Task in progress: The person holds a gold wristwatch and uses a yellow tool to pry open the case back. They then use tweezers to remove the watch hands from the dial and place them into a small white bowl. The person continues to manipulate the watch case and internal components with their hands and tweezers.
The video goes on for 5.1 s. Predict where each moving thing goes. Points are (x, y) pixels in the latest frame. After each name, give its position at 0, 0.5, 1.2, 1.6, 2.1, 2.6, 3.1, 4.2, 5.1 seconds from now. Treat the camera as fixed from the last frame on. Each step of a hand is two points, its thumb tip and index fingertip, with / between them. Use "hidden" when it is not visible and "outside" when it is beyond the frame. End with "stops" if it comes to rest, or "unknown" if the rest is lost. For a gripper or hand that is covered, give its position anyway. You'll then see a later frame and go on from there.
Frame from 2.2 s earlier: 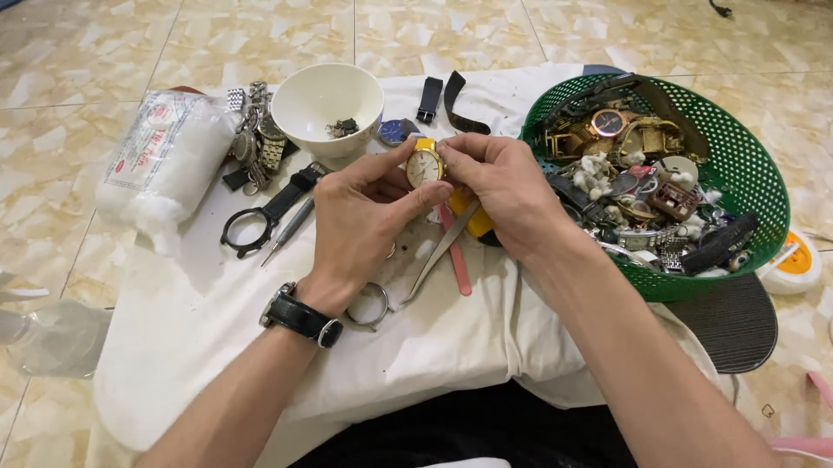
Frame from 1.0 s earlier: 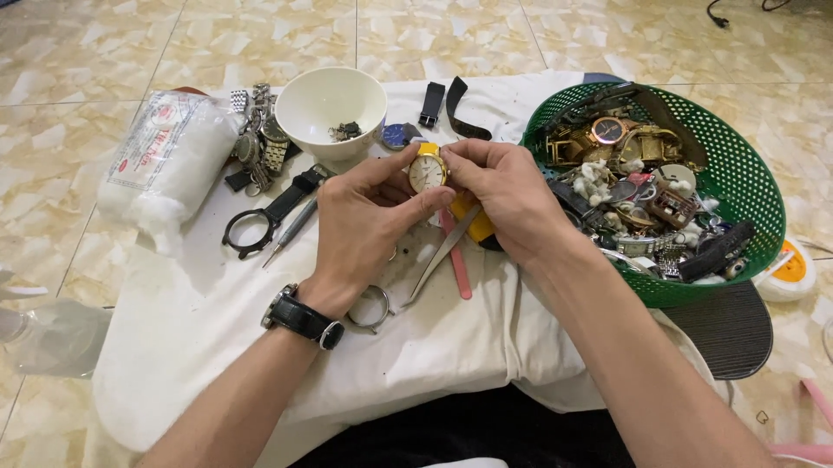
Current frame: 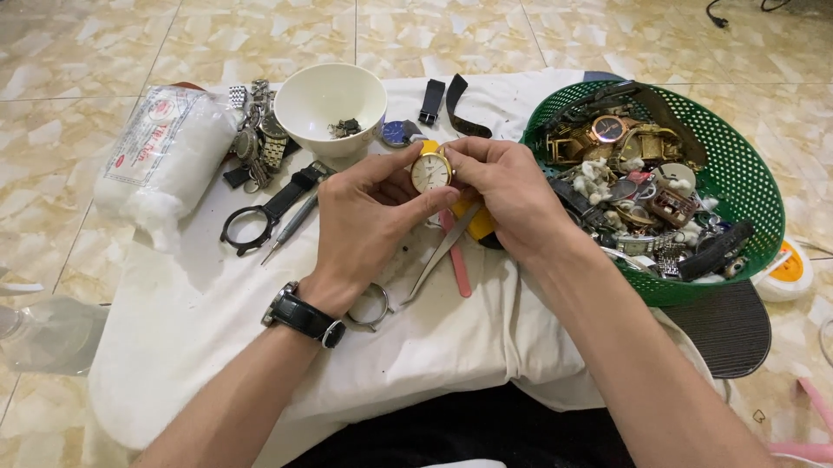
gold wristwatch case: (431, 173) (431, 173) (432, 172) (430, 160) (420, 160) (413, 159) (414, 159) (428, 156) (425, 164)
left hand: (447, 199)/(429, 146) (448, 200)/(429, 146) (450, 199)/(429, 146) (443, 191)/(423, 138) (418, 172)/(419, 131) (418, 171)/(425, 137) (419, 171)/(425, 136) (426, 178)/(418, 127) (446, 190)/(416, 130)

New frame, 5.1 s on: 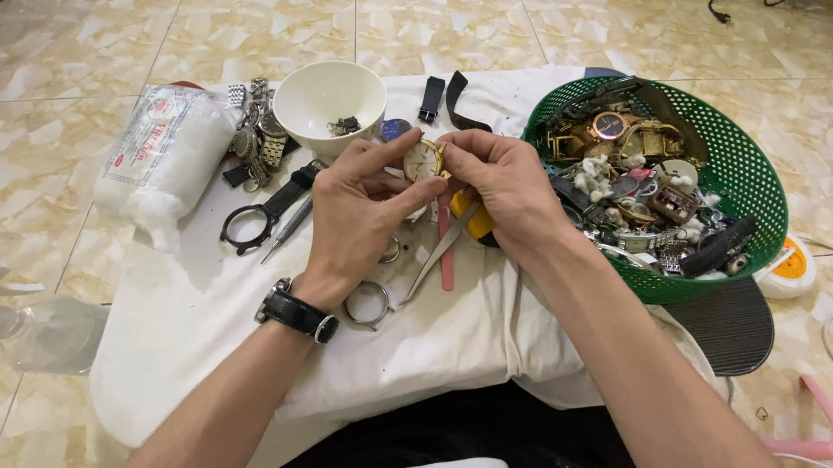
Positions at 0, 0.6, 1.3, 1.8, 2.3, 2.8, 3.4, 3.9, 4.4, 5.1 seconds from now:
left hand: (445, 186)/(414, 127) (446, 184)/(413, 128) (448, 183)/(417, 129) (445, 184)/(414, 126) (446, 185)/(414, 127) (440, 175)/(414, 125) (400, 157)/(410, 122) (403, 155)/(417, 144) (405, 154)/(418, 150) (407, 159)/(420, 150)
right hand: (440, 148)/(433, 150) (437, 149)/(433, 150) (438, 150)/(432, 151) (438, 145)/(429, 148) (436, 146)/(425, 149) (437, 145)/(425, 144) (438, 158)/(437, 140) (427, 164)/(427, 154) stops

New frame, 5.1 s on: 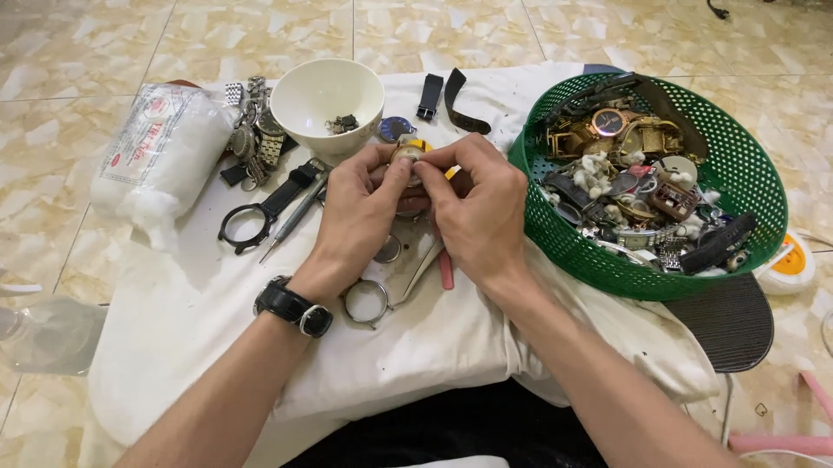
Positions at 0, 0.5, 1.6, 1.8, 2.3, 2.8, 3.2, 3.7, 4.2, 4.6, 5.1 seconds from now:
left hand: (405, 160)/(418, 151) (402, 160)/(417, 141) (427, 178)/(413, 136) (435, 180)/(410, 130) stops
right hand: (424, 166)/(420, 158) (433, 156)/(429, 155) (436, 151)/(432, 148) (438, 147)/(428, 146) stops

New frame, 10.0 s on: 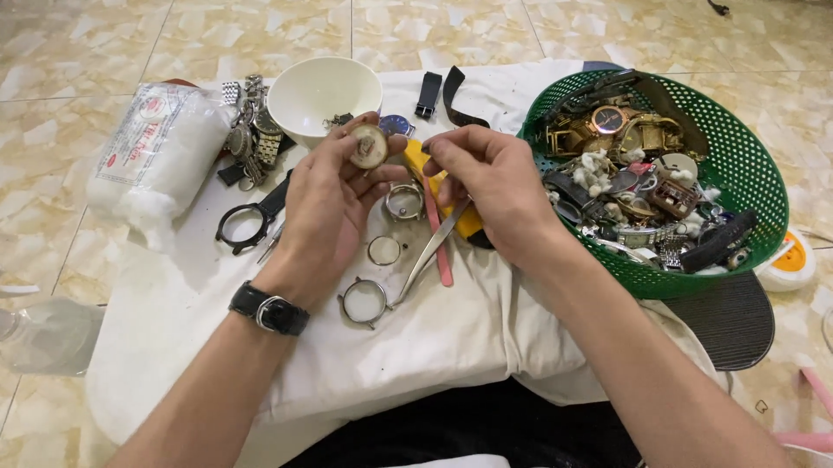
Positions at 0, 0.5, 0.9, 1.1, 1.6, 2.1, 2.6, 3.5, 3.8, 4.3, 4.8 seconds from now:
gold wristwatch case: (367, 147) (371, 152) (372, 156) (374, 157) (369, 160) (367, 158) (369, 159) (372, 160) (373, 161) (397, 171) (396, 176)
pink tweezers: (439, 239) (439, 239) (439, 239) (439, 239) (442, 224) (459, 145) (444, 212) (434, 215) (439, 191) (422, 162) (422, 174)
curved steel tweezers: (429, 251) (429, 251) (429, 251) (429, 251) (432, 251) (451, 284) stops
small dark metal piece: (427, 147) (410, 192) (397, 227) (408, 236) stops
left hand: (349, 140)/(373, 115) (358, 142)/(375, 124) (348, 144)/(378, 127) (366, 158)/(383, 138) (363, 147)/(377, 136) (358, 147)/(374, 130) (360, 146)/(376, 134) (361, 146)/(377, 130) (360, 154)/(374, 132) (388, 179)/(407, 135) (377, 174)/(414, 141)
right hand: (434, 146)/(427, 145) (419, 185)/(411, 181) (402, 223)/(404, 224) (423, 208)/(439, 206) (437, 184)/(449, 176) (449, 130)/(460, 120) (445, 213)/(453, 212) (439, 213)/(442, 216) (436, 187)/(438, 189) (434, 164)/(420, 158) (431, 171)/(419, 170)

